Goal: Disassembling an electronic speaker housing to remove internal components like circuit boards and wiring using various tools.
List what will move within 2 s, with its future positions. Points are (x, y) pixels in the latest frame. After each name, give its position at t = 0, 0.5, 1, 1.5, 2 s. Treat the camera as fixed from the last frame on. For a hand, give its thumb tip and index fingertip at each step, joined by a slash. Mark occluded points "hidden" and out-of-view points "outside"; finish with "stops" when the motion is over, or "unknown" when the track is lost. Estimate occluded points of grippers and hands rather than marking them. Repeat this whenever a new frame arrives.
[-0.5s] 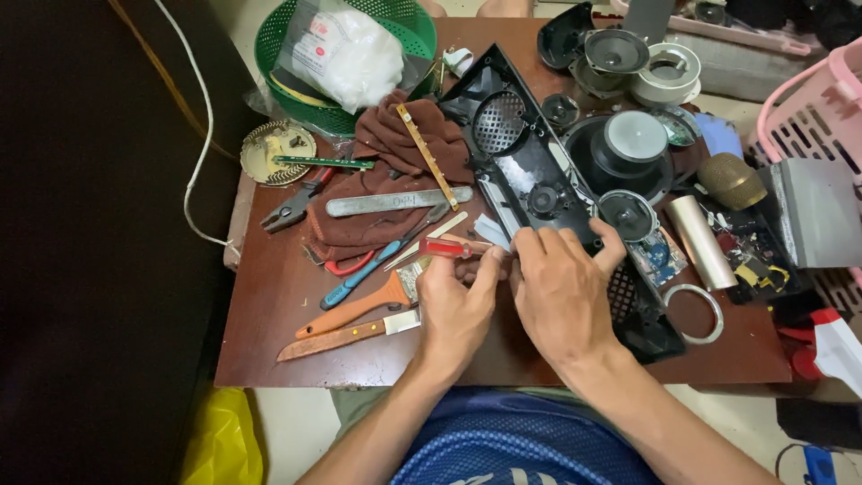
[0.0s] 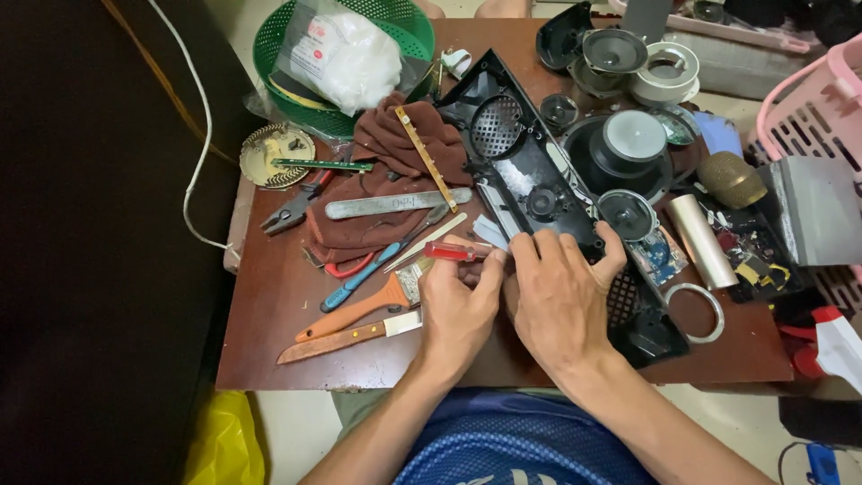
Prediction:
right hand: (531, 264)/(520, 256) (524, 253)/(522, 248) (518, 256)/(519, 249) (559, 230)/(551, 226) (775, 236)/(771, 231)

